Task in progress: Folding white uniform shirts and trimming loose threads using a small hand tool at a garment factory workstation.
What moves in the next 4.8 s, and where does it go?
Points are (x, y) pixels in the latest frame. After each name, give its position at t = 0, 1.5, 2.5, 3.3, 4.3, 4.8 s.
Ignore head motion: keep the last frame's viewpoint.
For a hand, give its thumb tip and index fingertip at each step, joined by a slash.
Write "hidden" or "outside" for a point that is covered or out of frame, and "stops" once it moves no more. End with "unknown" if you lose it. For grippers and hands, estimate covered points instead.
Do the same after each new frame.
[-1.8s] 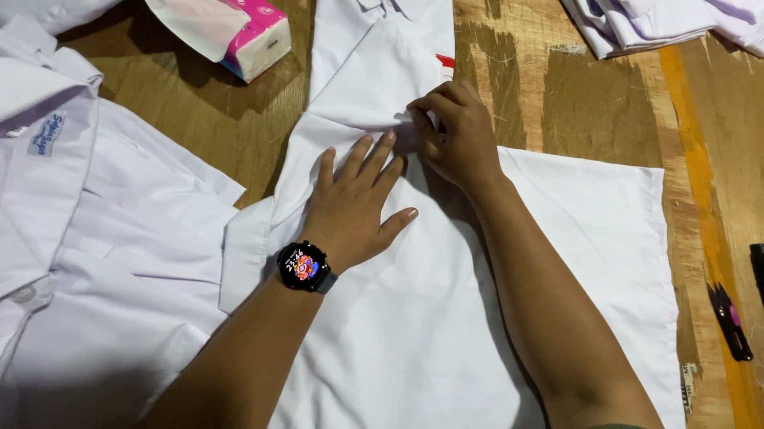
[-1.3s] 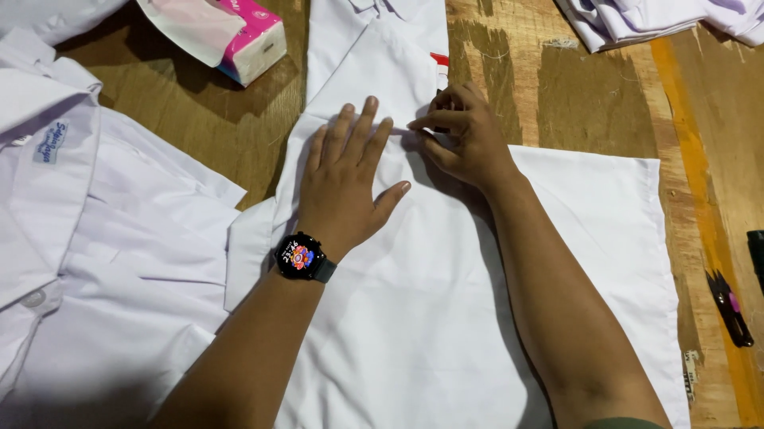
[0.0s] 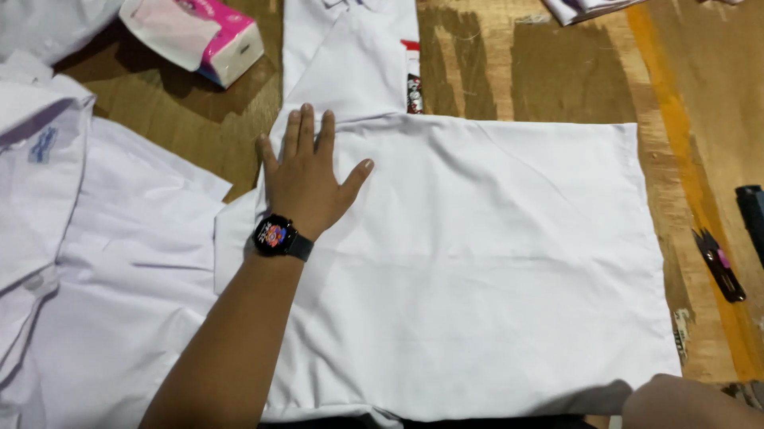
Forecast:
left hand: (369, 155)/(326, 107) (318, 36)/(330, 1) (329, 2)/(319, 36) (329, 5)/(322, 39) (345, 208)/(303, 153) (435, 192)/(407, 140)

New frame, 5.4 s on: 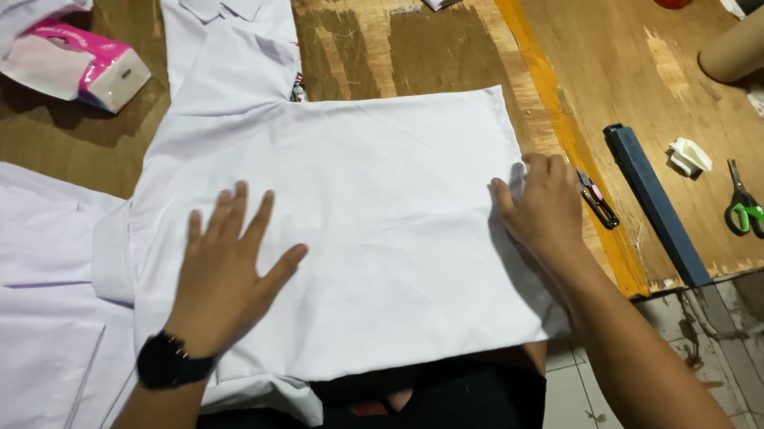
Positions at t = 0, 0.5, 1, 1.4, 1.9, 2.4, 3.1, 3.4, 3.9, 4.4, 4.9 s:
white uniform shirt: (328, 224) (331, 229) (334, 226) (329, 230) (325, 229) (323, 224) (323, 227) (322, 225) (316, 225) (334, 207) (370, 177)
black and pink thread snips: (597, 200) (597, 200) (597, 200) (597, 200) (597, 200) (597, 200) (597, 200) (597, 200) (597, 200) (580, 192) (583, 207)
left hand: (305, 251)/(274, 193) (280, 274)/(250, 220) (293, 273)/(257, 221) (475, 227)/(474, 192) (484, 204)/(482, 200) (463, 200)/(463, 199) (466, 201)/(466, 199) (469, 199)/(470, 192) (517, 214)/(507, 196) (526, 191)/(526, 186) (526, 181)/(525, 189)
right hand: (495, 176)/(520, 159) (503, 189)/(525, 207) (510, 188)/(532, 191) (497, 233)/(492, 214) (524, 203)/(533, 202) (532, 203)/(539, 207) (520, 171)/(530, 156) (529, 170)/(536, 150) (583, 203)/(612, 182) (579, 197)/(589, 185) (579, 206)/(579, 179)

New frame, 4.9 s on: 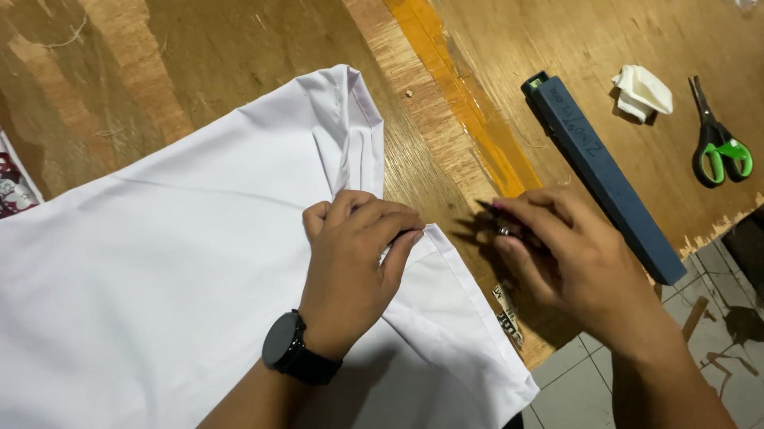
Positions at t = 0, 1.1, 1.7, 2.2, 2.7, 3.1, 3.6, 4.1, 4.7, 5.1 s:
white uniform shirt: (149, 346) (160, 332) (162, 328) (162, 328) (145, 361) outside (143, 415) (129, 420) (137, 407) (150, 372)
black and pink thread snips: (511, 226) (455, 239) (453, 238) (483, 225) (548, 226) stops
left hand: (419, 230)/(423, 236) (415, 229)/(418, 234) (413, 229)/(417, 236) (409, 225)/(413, 229) (413, 226)/(417, 231) (351, 224)/(381, 186) (346, 317)/(311, 246) (344, 339)/(307, 262) (341, 343)/(302, 264) (291, 268)/(252, 200)
right hand: (501, 244)/(495, 198) (450, 254)/(453, 227) (450, 251)/(453, 226) (476, 237)/(486, 204) (416, 237)/(424, 221) (499, 167)/(503, 168) (385, 194)/(382, 159) (335, 223)/(340, 155) (326, 246)/(316, 182) (272, 172)/(274, 112)

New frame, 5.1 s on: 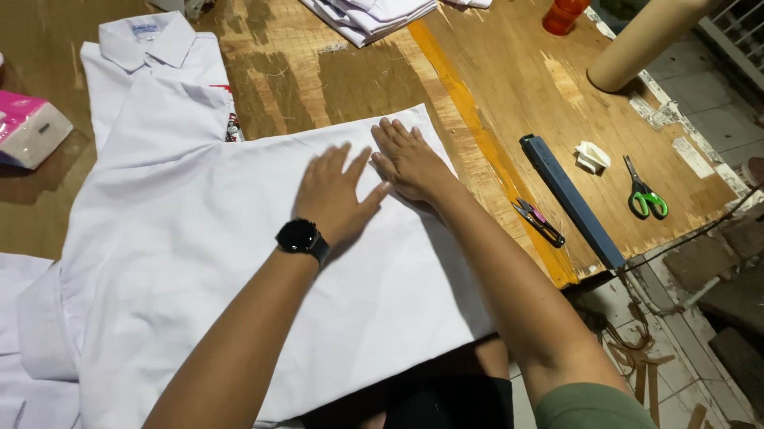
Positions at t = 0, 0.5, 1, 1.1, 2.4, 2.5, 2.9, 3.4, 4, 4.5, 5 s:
white uniform shirt: (265, 260) (256, 255) (297, 267) (287, 265) (291, 277) (291, 276) (291, 267) (297, 268) (304, 260) (301, 266) (301, 268)
left hand: (386, 192)/(365, 160) (375, 185)/(346, 145) (359, 183)/(337, 144) (338, 208)/(321, 162) (82, 317)/(28, 326) (80, 320)/(18, 319) (75, 320)/(30, 311) (79, 353)/(89, 404) (71, 318)/(90, 385) (65, 337)/(87, 390) (105, 359)/(116, 394)
right hand: (375, 152)/(380, 124) (429, 121)/(452, 99) (447, 219)/(469, 183) (438, 234)/(460, 189) (448, 263)/(463, 225) (462, 244)/(485, 219) (468, 218)/(490, 233) (486, 216)/(508, 251) (475, 200)/(492, 217) (486, 202)/(497, 219) (498, 248)/(526, 279)

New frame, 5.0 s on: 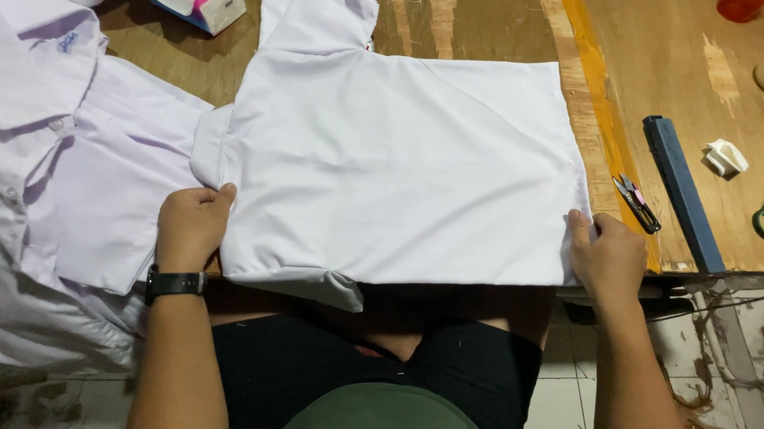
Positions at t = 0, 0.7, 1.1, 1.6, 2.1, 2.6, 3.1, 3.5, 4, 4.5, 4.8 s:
left hand: (231, 186)/(229, 217) (248, 222)/(200, 190) (335, 177)/(283, 124) (349, 143)/(304, 104) (406, 112)/(385, 65) (346, 174)/(324, 116) (345, 231)/(329, 168) (277, 258)/(268, 251) (261, 308)/(229, 289) (206, 274)/(227, 252) (203, 240)/(261, 231)
right hand: (579, 212)/(598, 250) (591, 232)/(601, 249) (508, 171)/(539, 148) (504, 129)/(531, 108) (499, 90)/(529, 71) (489, 158)/(519, 123) (490, 234)/(513, 185) (550, 280)/(565, 230) (568, 277)/(561, 266) (570, 279)/(560, 267) (590, 287)/(573, 258)

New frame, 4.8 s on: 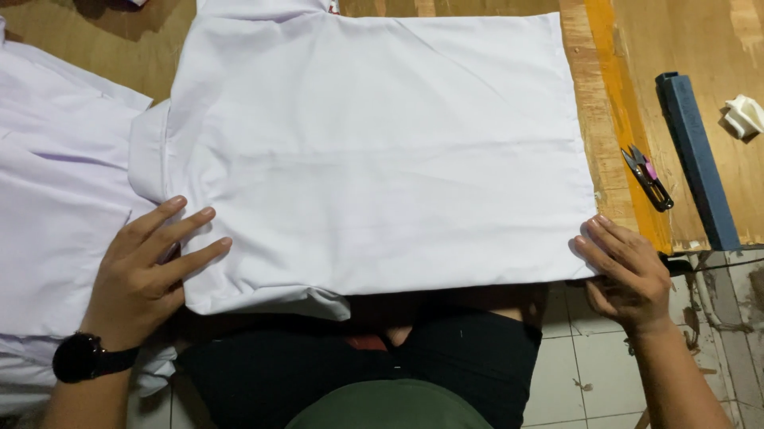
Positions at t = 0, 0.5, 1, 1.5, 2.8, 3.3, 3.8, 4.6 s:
white uniform shirt: (376, 150) (379, 148) (376, 134) (375, 116) (373, 114) (373, 114) (374, 121) (369, 114)
left hand: (158, 261)/(224, 245) (197, 250)/(225, 237) (173, 198)/(186, 177) (199, 190)/(191, 147) (209, 149)/(155, 114) (188, 171)/(143, 140) (233, 187)/(229, 154) (407, 248)/(400, 180)
right hand: (595, 272)/(578, 244) (602, 267)/(585, 235) (618, 194)/(599, 177) (583, 150)/(586, 177) (584, 162)/(590, 193) (587, 161)/(604, 204) (578, 164)/(600, 180) (464, 219)/(466, 171)

